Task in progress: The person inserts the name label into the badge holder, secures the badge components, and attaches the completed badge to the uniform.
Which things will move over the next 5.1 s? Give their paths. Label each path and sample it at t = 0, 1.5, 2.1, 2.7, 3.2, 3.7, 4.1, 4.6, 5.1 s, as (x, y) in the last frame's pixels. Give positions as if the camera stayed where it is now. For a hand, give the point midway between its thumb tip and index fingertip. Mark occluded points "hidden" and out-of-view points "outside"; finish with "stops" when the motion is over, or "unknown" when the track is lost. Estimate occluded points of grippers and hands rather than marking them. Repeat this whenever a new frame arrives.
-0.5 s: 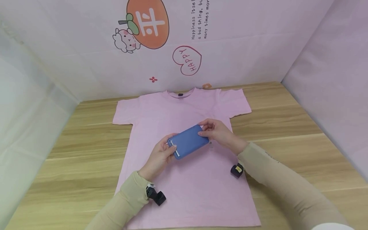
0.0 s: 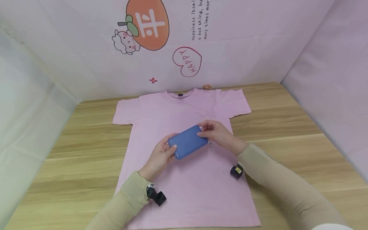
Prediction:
metal badge clip with clear strap: hidden (212, 140) (212, 140) (212, 138) (212, 138) (212, 132) (211, 125) (208, 124) (206, 125)
right hand: (201, 130) (212, 128) (211, 134) (211, 137) (212, 138) (212, 130) (212, 123) (210, 120) (209, 121)

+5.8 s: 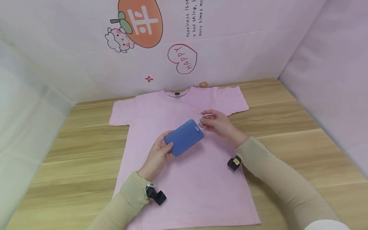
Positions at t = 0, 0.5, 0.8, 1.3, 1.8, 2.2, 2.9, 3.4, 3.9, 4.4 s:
blue badge holder: (185, 137) (184, 138) (193, 136) (191, 141) (191, 143) (192, 143) (192, 143) (187, 147) (184, 150) (187, 151)
metal badge clip with clear strap: (202, 121) (201, 120) (197, 120) (195, 121) (194, 122) (195, 121) (192, 123) (191, 123) (191, 126) (193, 126)
left hand: (177, 137) (176, 137) (178, 134) (188, 130) (191, 129) (195, 130) (198, 131) (197, 132) (196, 135) (198, 133)
right hand: (205, 117) (202, 115) (197, 117) (196, 119) (195, 118) (195, 118) (193, 120) (194, 121) (194, 124) (197, 122)

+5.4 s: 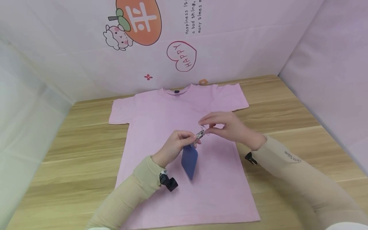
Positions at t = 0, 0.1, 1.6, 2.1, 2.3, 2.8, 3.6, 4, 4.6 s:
blue badge holder: (190, 161) (190, 161) (191, 152) (193, 159) (193, 158) (194, 159) (198, 160) (197, 160) (197, 154)
metal badge clip with clear strap: (200, 134) (201, 135) (196, 133) (195, 136) (194, 135) (194, 134) (194, 135) (194, 134) (195, 125)
left hand: (200, 141) (200, 143) (191, 128) (194, 130) (195, 130) (194, 129) (195, 130) (195, 129) (196, 119)
right hand: (207, 128) (207, 129) (204, 128) (203, 131) (202, 132) (205, 132) (202, 130) (203, 130) (215, 114)

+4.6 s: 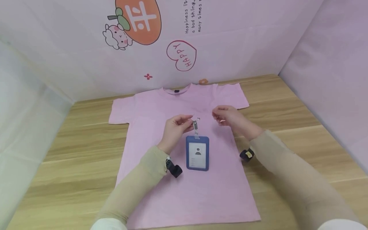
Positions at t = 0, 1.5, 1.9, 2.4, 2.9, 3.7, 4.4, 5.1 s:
blue badge holder: (197, 153) (201, 143) (204, 142) (205, 140) stops
metal badge clip with clear strap: (195, 125) (202, 120) (204, 119) (205, 118) stops
left hand: (196, 119) (205, 114) (207, 113) stops

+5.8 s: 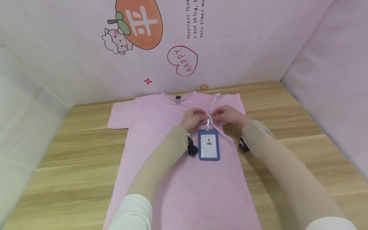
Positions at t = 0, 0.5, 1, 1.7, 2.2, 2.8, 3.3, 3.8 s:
blue badge holder: (209, 144) (208, 144) (211, 145) (217, 143) (214, 144) stops
left hand: (209, 115) (209, 114) (207, 116) (206, 118) (209, 114) (204, 115) (198, 114) (190, 118)
right hand: (216, 118) (214, 116) (213, 113) (214, 111) (216, 114) (223, 112) (223, 116) (229, 114)

